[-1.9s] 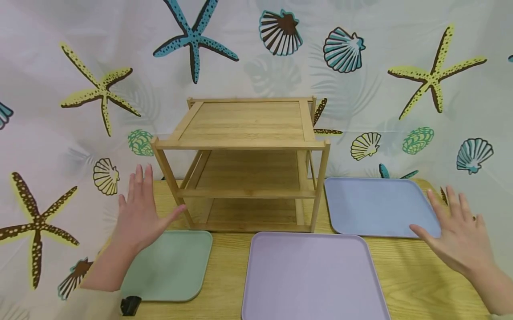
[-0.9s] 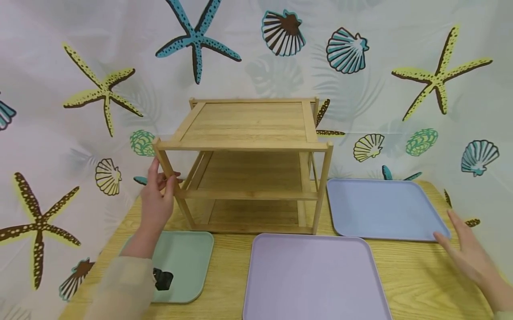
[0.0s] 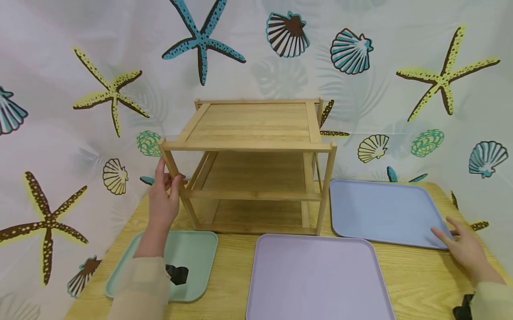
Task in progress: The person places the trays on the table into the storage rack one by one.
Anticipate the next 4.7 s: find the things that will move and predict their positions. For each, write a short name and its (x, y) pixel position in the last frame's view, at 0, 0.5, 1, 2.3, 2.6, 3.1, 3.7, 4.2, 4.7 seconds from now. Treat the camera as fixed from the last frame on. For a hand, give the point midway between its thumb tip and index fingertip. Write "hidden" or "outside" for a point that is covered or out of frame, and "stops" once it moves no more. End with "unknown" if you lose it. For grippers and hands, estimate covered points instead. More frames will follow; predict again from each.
blue tray: (386, 212) (383, 214) (385, 212) (410, 205) (425, 196) (438, 166) (413, 129) (369, 119) (327, 113)
right hand: (409, 215) (410, 222) (412, 219) (440, 222) (457, 218) (471, 193) (455, 158) (409, 139) (364, 127)

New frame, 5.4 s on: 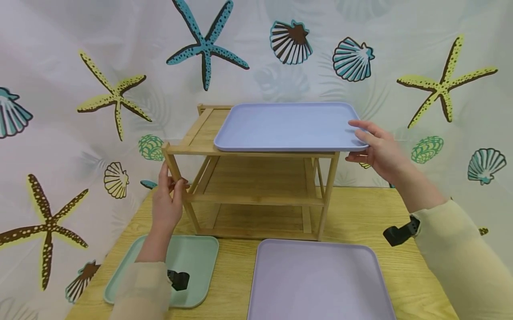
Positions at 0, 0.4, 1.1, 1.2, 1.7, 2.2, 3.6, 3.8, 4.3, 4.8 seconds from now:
blue tray: (292, 126) (292, 127) (264, 126) (259, 127) (253, 124) stops
right hand: (328, 130) (329, 137) (299, 148) (294, 148) (285, 145) (300, 139) (376, 260) (369, 263) (353, 268) (354, 268)

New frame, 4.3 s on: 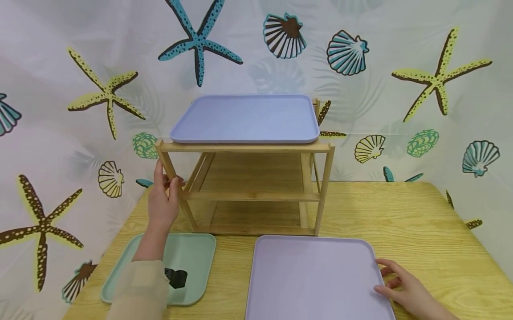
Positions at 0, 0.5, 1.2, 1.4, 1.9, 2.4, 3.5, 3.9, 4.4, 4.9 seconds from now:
purple tray: (318, 282) (318, 282) (321, 281) (321, 281) (320, 281) (319, 278) (269, 255) (250, 240) (248, 216) (252, 201)
right hand: (349, 263) (350, 263) (344, 258) (343, 258) (342, 256) (345, 257) (312, 241) (291, 228) (285, 210) (291, 197)

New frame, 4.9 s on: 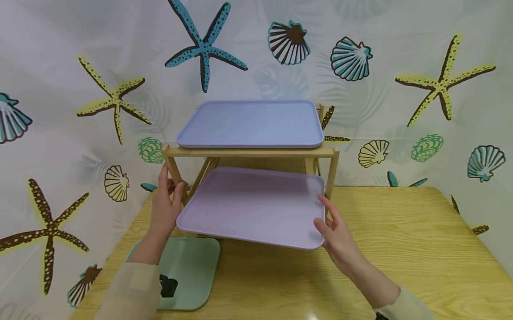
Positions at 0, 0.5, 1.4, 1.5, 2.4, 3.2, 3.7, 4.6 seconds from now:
purple tray: (256, 205) (258, 202) (257, 186) (257, 183) (256, 175) stops
right hand: (296, 201) (295, 215) (292, 209) (290, 206) (284, 193) (229, 240) (206, 256) (204, 257)

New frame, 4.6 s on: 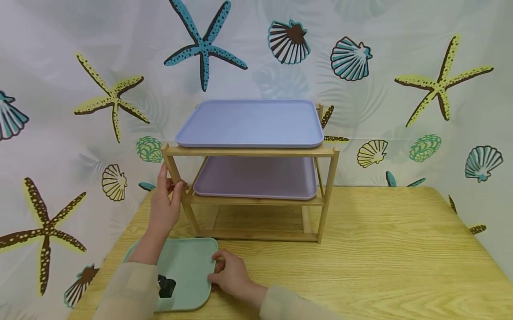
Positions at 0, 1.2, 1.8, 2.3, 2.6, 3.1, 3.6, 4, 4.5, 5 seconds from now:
small green tray: (165, 273) (176, 276) (207, 272) (245, 259) (260, 246) (265, 236) (262, 232) (261, 231) (260, 220) (260, 214)
right hand: (203, 257) (211, 250) (243, 246) (275, 242) (287, 234) (288, 228) (281, 232) (279, 236) (278, 229) (274, 221)

